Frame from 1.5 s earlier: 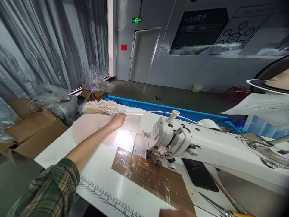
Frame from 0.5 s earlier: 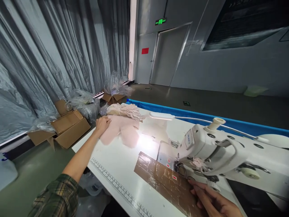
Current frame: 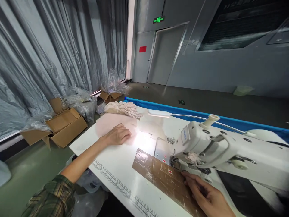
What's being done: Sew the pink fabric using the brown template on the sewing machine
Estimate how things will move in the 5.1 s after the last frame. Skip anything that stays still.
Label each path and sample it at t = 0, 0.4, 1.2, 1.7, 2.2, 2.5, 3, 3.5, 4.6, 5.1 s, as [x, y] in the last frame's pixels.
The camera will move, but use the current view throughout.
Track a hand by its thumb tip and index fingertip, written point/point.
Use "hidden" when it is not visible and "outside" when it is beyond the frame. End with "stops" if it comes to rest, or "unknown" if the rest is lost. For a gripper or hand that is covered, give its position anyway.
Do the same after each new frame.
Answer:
sheer pink fabric piece: [124, 137] [171, 215] [201, 201] [180, 193] [180, 194] [179, 196] [182, 198] [157, 183] [158, 175] [157, 172]
left hand: [128, 135]/[128, 136] [162, 211]/[169, 203] [165, 143]/[164, 144] [157, 176]/[165, 173] [160, 183]/[165, 175] [167, 194]/[173, 192] outside [158, 164]/[157, 153] [158, 180]/[162, 179] [161, 191]/[167, 196]
right hand: [185, 179]/[181, 175] outside/[160, 179] [190, 192]/[183, 183] [190, 178]/[192, 184] [191, 179]/[192, 188] [189, 177]/[190, 188] [190, 175]/[184, 180] [174, 180]/[166, 171] [173, 180]/[165, 168] [174, 181]/[163, 167]

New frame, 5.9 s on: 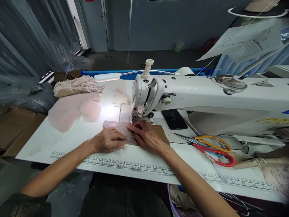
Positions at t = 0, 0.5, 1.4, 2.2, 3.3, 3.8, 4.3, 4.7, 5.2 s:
sheer pink fabric piece: [121, 133] [121, 133] [121, 133] [120, 133] [122, 129] [123, 128] [123, 127] [123, 126] [123, 122]
left hand: [124, 146]/[125, 144] [122, 149]/[122, 150] [124, 151]/[121, 151] [124, 155]/[123, 151] [129, 127]/[132, 119] [130, 128]/[133, 119] [131, 129]/[130, 127] [129, 133]/[131, 128] [132, 128]/[130, 122]
right hand: [136, 133]/[128, 127] [138, 132]/[130, 126] [141, 131]/[131, 127] [140, 135]/[130, 134] [139, 133]/[131, 129] [140, 134]/[131, 130] [140, 134]/[131, 131] [139, 133]/[131, 128] [139, 133]/[131, 127]

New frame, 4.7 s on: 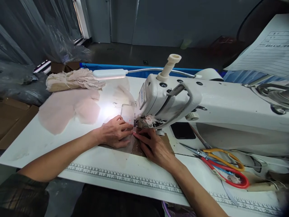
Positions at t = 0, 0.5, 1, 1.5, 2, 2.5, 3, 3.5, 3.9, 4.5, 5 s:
sheer pink fabric piece: [123, 131] [123, 127] [123, 122] [124, 130] [124, 131] [123, 132] [123, 134] [123, 135] [123, 136] [124, 134] [124, 132]
left hand: [130, 140]/[132, 133] [133, 134]/[131, 126] [134, 129]/[130, 123] [129, 146]/[128, 142] [128, 140]/[128, 141] [126, 140]/[127, 144] [128, 146]/[128, 146] [129, 146]/[128, 147] [128, 146]/[129, 147] [126, 153]/[125, 149] [127, 151]/[128, 143]
right hand: [141, 141]/[132, 134] [141, 141]/[133, 133] [141, 139]/[133, 129] [148, 131]/[142, 133] [149, 130]/[145, 132] [141, 137]/[133, 129] [141, 137]/[134, 130] [144, 135]/[137, 128] [142, 139]/[133, 133] [141, 140]/[134, 133] [142, 137]/[134, 130]

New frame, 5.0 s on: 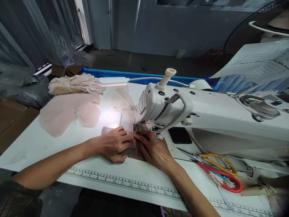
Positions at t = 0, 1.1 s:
sheer pink fabric piece: [124, 136] [123, 129]
left hand: [127, 154]/[127, 147] [128, 145]/[131, 134]

